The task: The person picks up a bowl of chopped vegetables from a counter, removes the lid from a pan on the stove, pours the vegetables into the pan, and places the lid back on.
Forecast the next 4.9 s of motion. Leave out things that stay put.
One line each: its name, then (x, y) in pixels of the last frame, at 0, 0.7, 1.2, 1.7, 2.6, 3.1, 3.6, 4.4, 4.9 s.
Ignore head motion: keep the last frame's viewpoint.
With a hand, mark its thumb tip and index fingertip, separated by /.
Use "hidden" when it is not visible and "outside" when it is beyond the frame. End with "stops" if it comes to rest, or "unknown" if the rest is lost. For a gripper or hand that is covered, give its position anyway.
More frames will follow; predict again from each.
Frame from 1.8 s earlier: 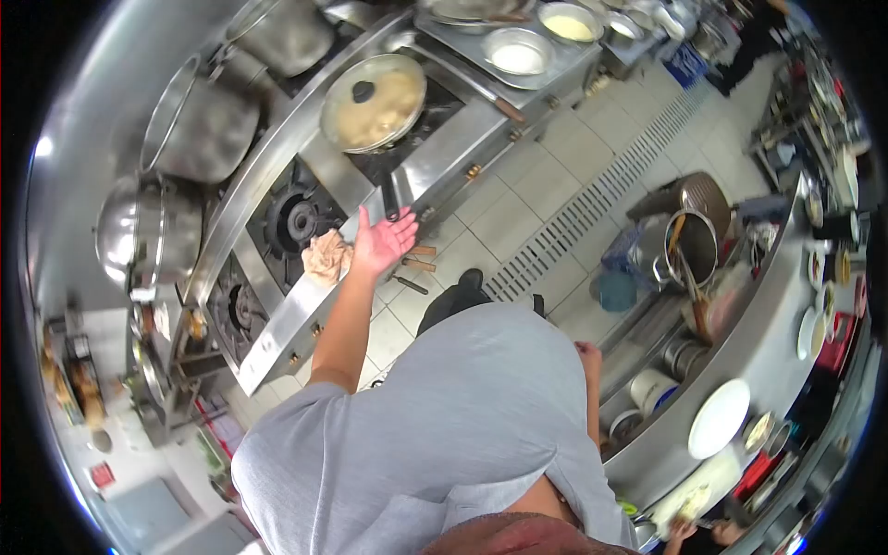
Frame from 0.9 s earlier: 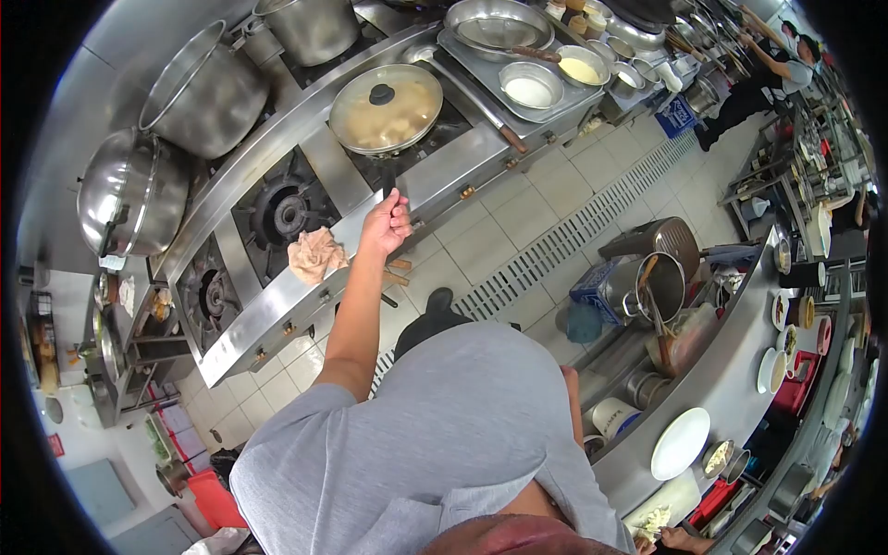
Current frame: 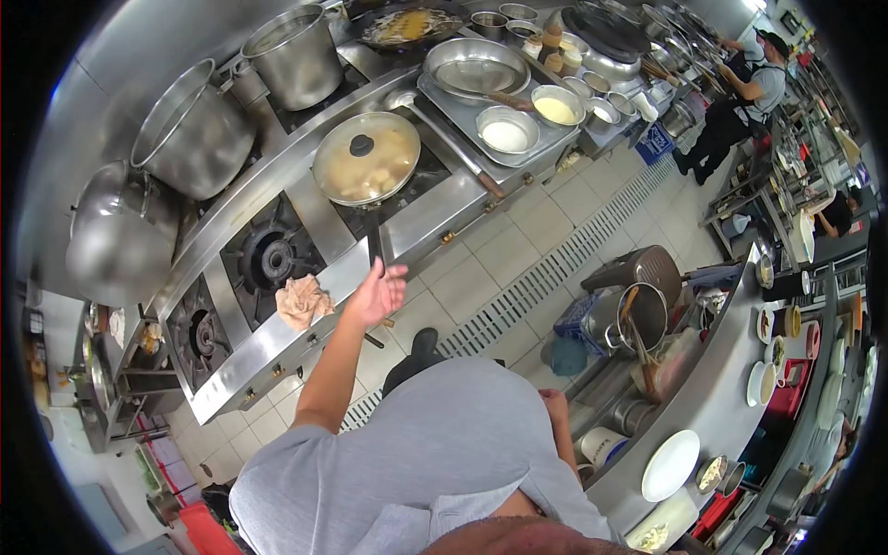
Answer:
left hand: (381, 262)/(403, 275) (388, 363)/(384, 372) (410, 400)/(415, 408) (481, 382)/(471, 387) (463, 358)/(460, 366) (452, 380)/(448, 387) (405, 405)/(406, 413) (427, 449)/(425, 450) (416, 436)/(419, 441)
right hand: (535, 392)/(538, 395) (586, 153)/(574, 154) (455, 13)/(447, 34) (467, 17)/(463, 19) (477, 6)/(469, 20) (559, 127)/(552, 133) (529, 182)/(532, 182) (527, 182)/(529, 180) (522, 235)/(526, 246)

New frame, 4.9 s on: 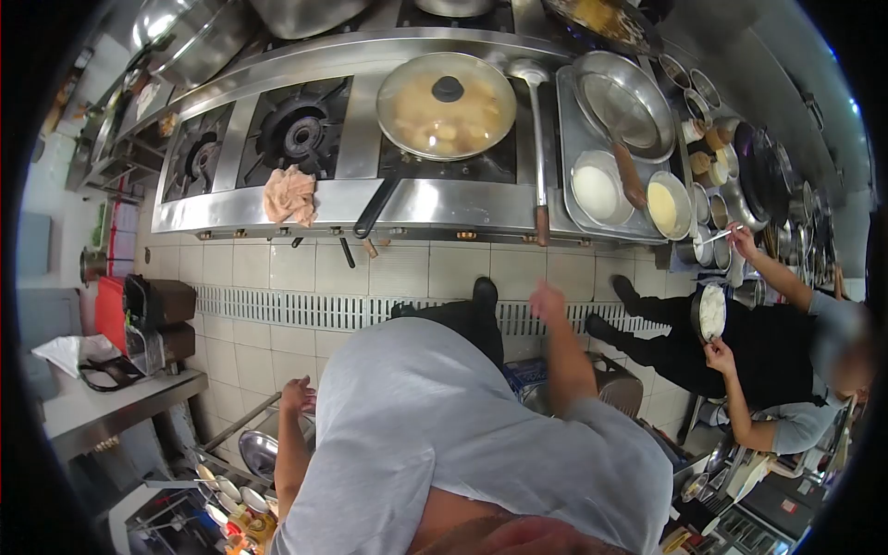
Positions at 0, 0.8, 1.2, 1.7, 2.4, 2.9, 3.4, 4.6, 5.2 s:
left hand: (308, 375)/(308, 379) (400, 295)/(422, 280) (436, 359)/(463, 360) (381, 454)/(393, 445) (382, 461)/(390, 448) (388, 490)/(397, 481) (416, 477)/(426, 468) (412, 370)/(406, 362) (407, 380)/(403, 371)
right hand: (538, 282)/(533, 294) (509, 324)/(507, 321) (434, 414)/(452, 384) (383, 478)/(398, 462) (271, 515)/(265, 512) (279, 484)/(275, 481) (394, 503)/(397, 501) (464, 533)/(459, 537) (466, 533)/(462, 538)

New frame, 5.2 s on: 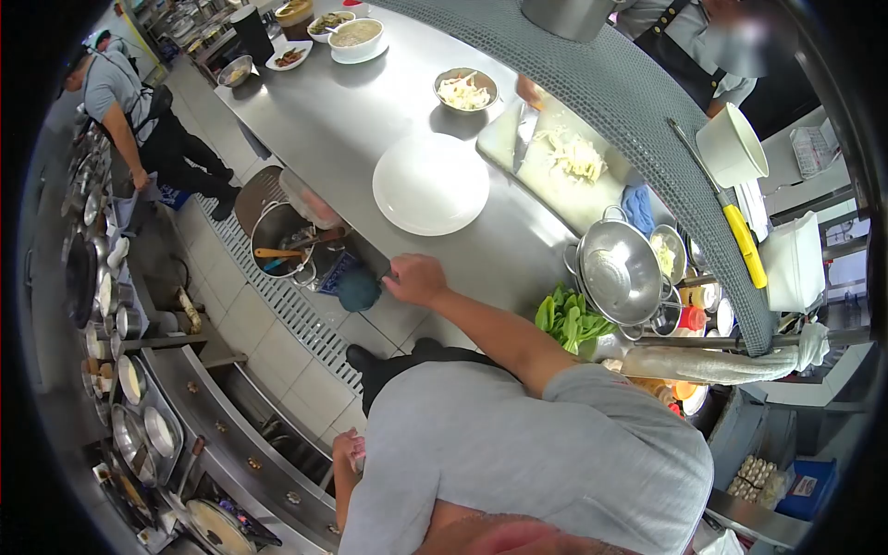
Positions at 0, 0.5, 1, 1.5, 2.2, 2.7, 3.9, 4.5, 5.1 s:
left hand: (355, 428)/(357, 432) (369, 371)/(374, 372) (442, 364)/(440, 362) (340, 381)/(337, 380) (367, 417)/(372, 422) (372, 415)/(376, 420) (392, 424)/(398, 427) (388, 423)/(397, 431) (334, 429)/(339, 404)

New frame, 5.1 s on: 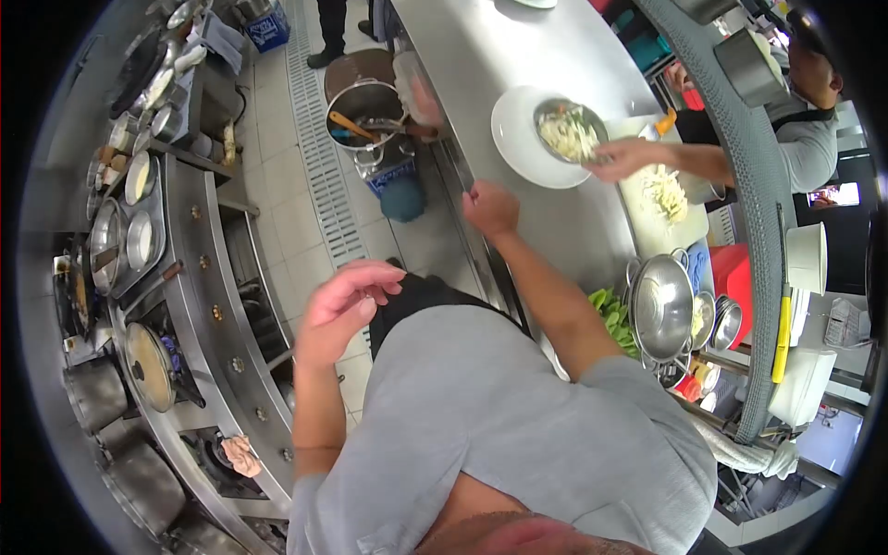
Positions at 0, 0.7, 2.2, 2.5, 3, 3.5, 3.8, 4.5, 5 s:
glass lid with black knob: (144, 368) (144, 368) (144, 368) (144, 368) (144, 368) (144, 368) (145, 368) (109, 387) (105, 397)
left hand: (371, 302)/(389, 277) outside (351, 439)/(359, 443) (331, 430)/(339, 431) (278, 444)/(278, 445) (141, 399)/(139, 401) (136, 375)/(130, 375) (98, 397)/(96, 403) (93, 404)/(90, 408)
right hand: (468, 196)/(478, 197) (468, 195)/(477, 197) (471, 238)/(474, 231) (472, 236)/(475, 228) (474, 234)/(477, 225) (450, 239)/(453, 228) (363, 282)/(363, 272) (357, 280)/(361, 267) (356, 305)/(363, 294)

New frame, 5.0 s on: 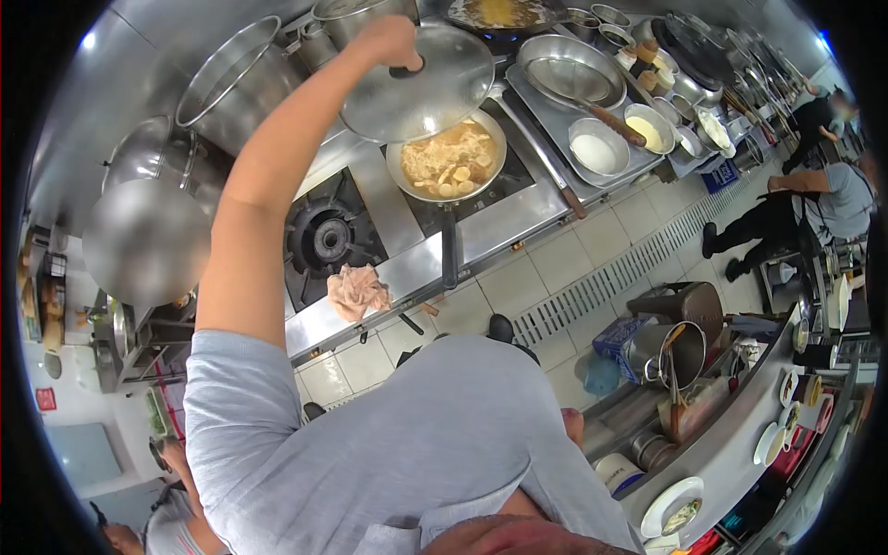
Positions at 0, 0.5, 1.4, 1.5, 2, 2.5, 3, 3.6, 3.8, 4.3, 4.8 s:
glass lid with black knob: (415, 80) (448, 144) stops
left hand: (412, 62)/(399, 49) (448, 131)/(438, 118) (451, 135)/(439, 120) (452, 132)/(440, 115) (458, 323)/(479, 298) (526, 391)/(536, 384) (548, 388)/(538, 388) (527, 405)/(520, 395) (549, 420)/(545, 406) (460, 413)/(454, 422) (467, 424)/(460, 430)
right hand: (551, 412)/(560, 415) (548, 424)/(555, 426) (552, 410)/(558, 412) (551, 409)/(557, 412) (534, 388)/(521, 394) (518, 423)/(532, 377) (586, 422)/(581, 417) (610, 449)/(612, 447) (617, 445)/(615, 438) (602, 486)/(609, 478) outside

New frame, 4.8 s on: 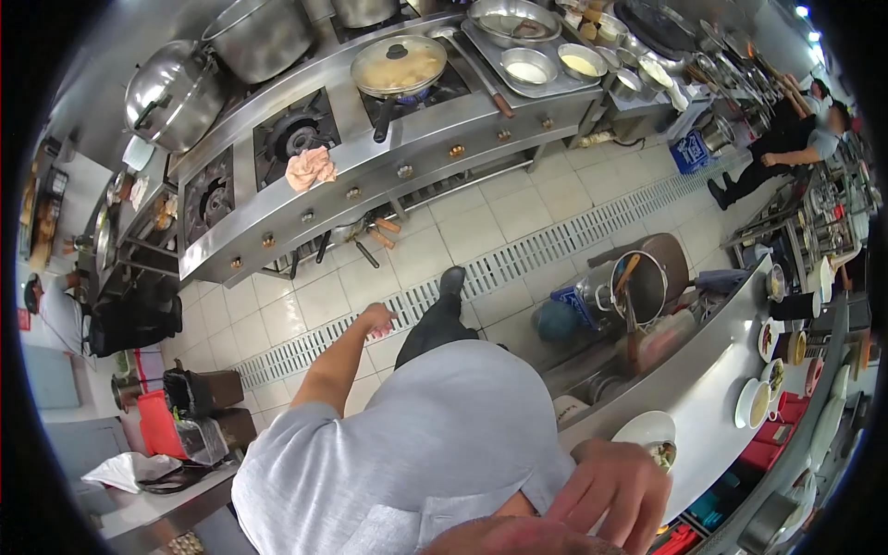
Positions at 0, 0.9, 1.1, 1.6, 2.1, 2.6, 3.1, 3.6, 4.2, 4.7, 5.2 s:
glass lid with black knob: (398, 61) (400, 62) (401, 64) (397, 59) (397, 40) (401, 63) stops
left hand: (396, 316)/(389, 325) (398, 46)/(390, 38) (400, 49)/(397, 41) (393, 36)/(388, 31) (392, 20)/(381, 19) (399, 46)/(390, 45) (401, 46)/(392, 45) (401, 49)/(393, 45) (401, 47)/(395, 36) (478, 32)/(481, 22) (534, 265)/(551, 264)
right hand: (643, 552)/(612, 552) (537, 348)/(538, 349) (522, 360)/(520, 362) (507, 384)/(506, 387) (506, 383)/(505, 386) (497, 384)/(495, 388) (492, 383)/(490, 386) (491, 381)/(489, 384) (493, 379)/(490, 383) (483, 378)/(484, 385) (537, 386)/(539, 392)

